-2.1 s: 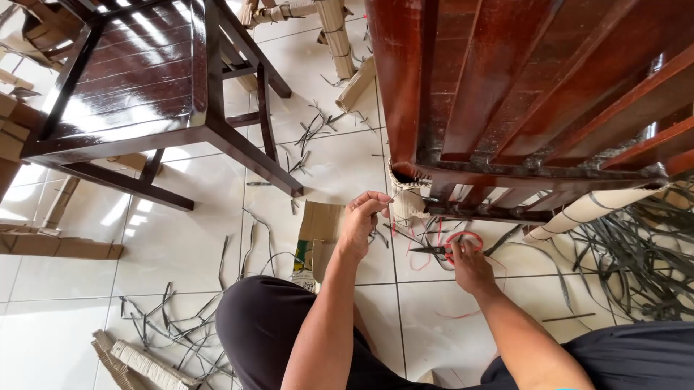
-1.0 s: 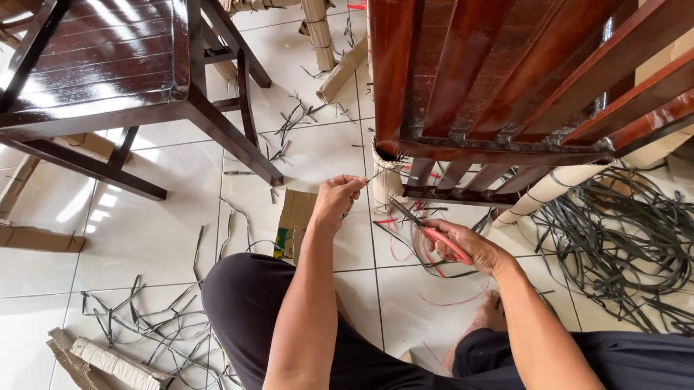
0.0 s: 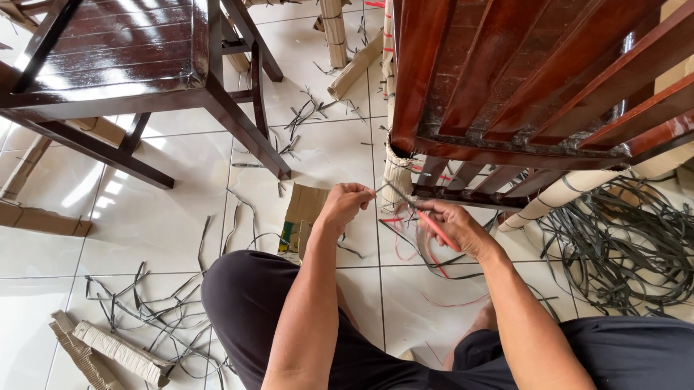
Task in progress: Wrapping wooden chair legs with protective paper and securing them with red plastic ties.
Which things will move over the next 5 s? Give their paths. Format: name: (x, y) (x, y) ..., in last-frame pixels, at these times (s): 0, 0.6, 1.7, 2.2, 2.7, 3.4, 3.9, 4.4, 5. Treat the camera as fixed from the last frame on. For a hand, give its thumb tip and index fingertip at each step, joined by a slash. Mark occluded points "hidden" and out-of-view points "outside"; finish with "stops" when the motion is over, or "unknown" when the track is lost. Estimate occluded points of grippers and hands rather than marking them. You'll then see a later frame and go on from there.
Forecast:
red-handled scissors: (425, 218) (428, 284) stops
black plastic tie strip: (358, 202) (374, 207) (389, 207) (393, 212) (396, 215) (415, 201) (412, 216) (416, 221) (414, 223)
left hand: (373, 191)/(372, 196) (364, 173)/(366, 175) (351, 167)/(352, 170) (362, 176)/(365, 178) (402, 186)/(400, 184) (392, 182)/(394, 186) (381, 176)/(387, 182) (398, 204)/(397, 199) (419, 203)/(426, 214)
right hand: (417, 226)/(414, 207) (426, 286)/(429, 278) (416, 220)/(415, 227) (418, 228)/(417, 228) (391, 220)/(388, 224) (431, 208)/(432, 211) (434, 227)/(434, 228) (445, 216)/(443, 216) (410, 230)/(410, 232)

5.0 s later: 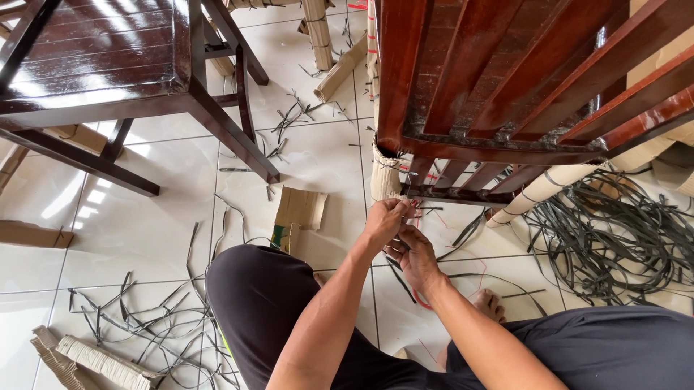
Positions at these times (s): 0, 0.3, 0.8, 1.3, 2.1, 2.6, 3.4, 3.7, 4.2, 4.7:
black plastic tie strip: (403, 222) (405, 215) (407, 208) (403, 201) (401, 203) (398, 196) (406, 195) stops
left hand: (408, 201)/(414, 212) (408, 197)/(411, 203) (406, 192)/(403, 199) (399, 192)/(399, 200) (388, 193)/(390, 198) (389, 194)/(391, 198) (388, 195)/(391, 199) (387, 193)/(390, 198) (397, 194)/(397, 187) (396, 189)/(398, 180)
right hand: (400, 229)/(400, 230) (410, 211)/(408, 214) (411, 187)/(407, 188) (408, 180)/(411, 184) (415, 186)/(415, 185) (402, 185)/(405, 180) (421, 177)/(427, 179) (422, 174)/(429, 175) (415, 180)/(413, 178) (415, 189)/(414, 188)

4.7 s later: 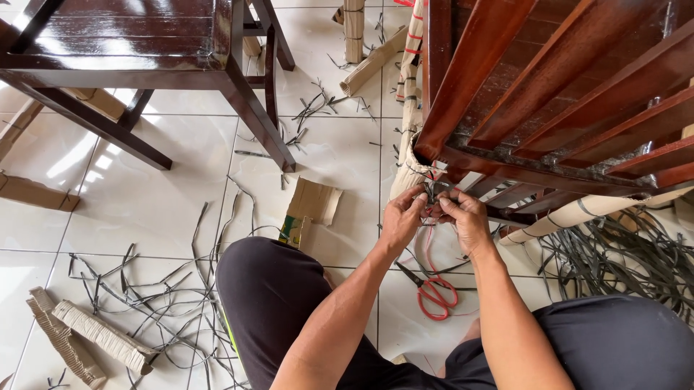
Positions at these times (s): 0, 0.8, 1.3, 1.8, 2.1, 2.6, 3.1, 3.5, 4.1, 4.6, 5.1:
black plastic tie strip: (430, 202) (426, 200) (431, 201) (423, 208) (419, 207) (423, 209) (419, 185) (423, 182) (406, 207) (405, 215) (406, 200)
left hand: (423, 196)/(424, 186) (425, 204)/(427, 202) (424, 202)/(425, 203) (411, 199)/(415, 203) (408, 198)/(413, 202) (407, 193)/(413, 196) (391, 152)/(394, 155) (404, 128)/(413, 131) (380, 185)/(388, 197) (406, 194)/(410, 201) (404, 199)/(407, 207)
right hand: (441, 198)/(439, 196) (432, 197)/(432, 194) (440, 196)/(433, 198) (441, 188)/(433, 189) (431, 186)/(423, 189) (436, 179)/(432, 178) (435, 180)/(431, 177) (434, 180)/(430, 177) (430, 193)/(420, 199) (402, 221)/(394, 233) (413, 197)/(412, 197)

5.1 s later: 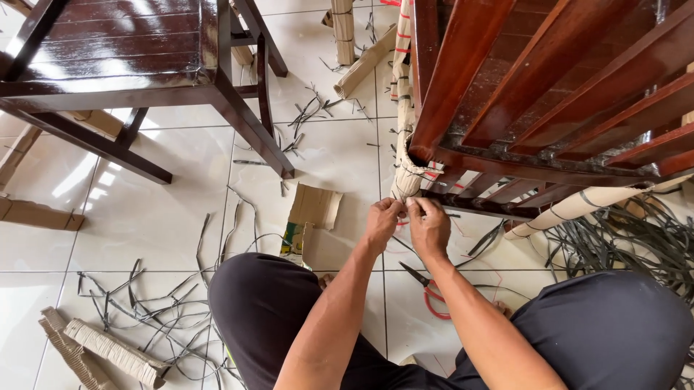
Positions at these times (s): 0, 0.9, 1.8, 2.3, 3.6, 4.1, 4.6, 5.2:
left hand: (403, 202)/(407, 209) (396, 203)/(397, 206) (403, 201)/(405, 205) (405, 194)/(406, 198) (392, 192)/(391, 197) (388, 189)/(385, 196) (402, 193)/(389, 204) (391, 188)/(383, 201)
right hand: (412, 200)/(411, 200) (400, 208)/(396, 212) (417, 200)/(416, 199) (410, 197)/(402, 194) (429, 198)/(423, 201) (438, 193)/(432, 196) (433, 192)/(429, 198) (439, 196)/(437, 200)

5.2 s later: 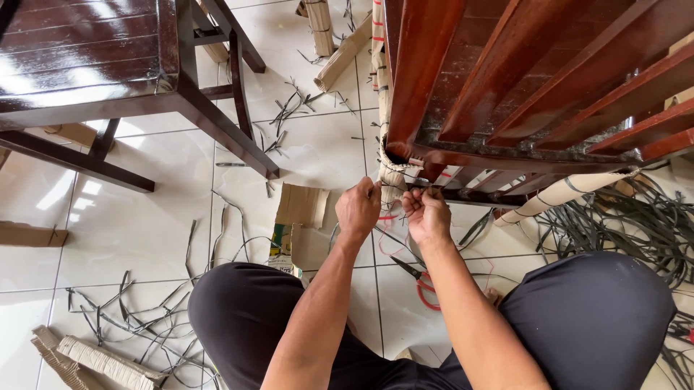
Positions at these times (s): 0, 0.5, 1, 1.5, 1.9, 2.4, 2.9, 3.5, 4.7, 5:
left hand: (377, 184)/(369, 198) (390, 188)/(390, 190) (384, 184)/(387, 188) (386, 187)/(386, 188) (384, 190)/(379, 183) (384, 186)/(376, 181) (390, 184)/(387, 184) (389, 187)/(383, 189) (386, 195)/(374, 180) (391, 189)/(375, 181)
right hand: (427, 188)/(426, 192) (410, 193)/(407, 200) (409, 200)/(404, 204) (404, 204)/(404, 206) (401, 204)/(398, 206) (401, 203)/(401, 203) (403, 201)/(405, 202) (400, 199)/(401, 200) (391, 192)/(389, 198) (394, 193)/(394, 194)

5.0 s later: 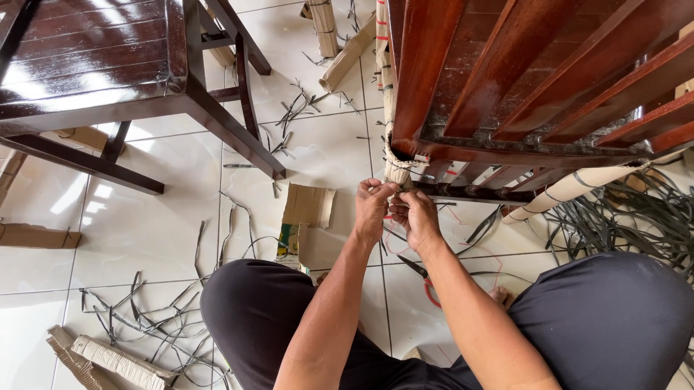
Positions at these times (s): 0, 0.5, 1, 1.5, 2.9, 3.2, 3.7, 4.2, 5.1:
left hand: (395, 189)/(379, 181) (396, 185)/(379, 180) (396, 186)/(380, 178) (390, 187)/(392, 188) (388, 205)/(399, 192) (384, 198)/(398, 194) (382, 197)/(392, 191) (403, 202)/(401, 197) (387, 195)/(389, 191)
right hand: (398, 193)/(398, 193) (410, 182)/(413, 185) (404, 196)/(406, 196) (395, 209)/(391, 203) (404, 207)/(393, 203) (415, 202)/(414, 195) (421, 195)/(416, 188) (409, 212)/(397, 194) (403, 219)/(392, 192)

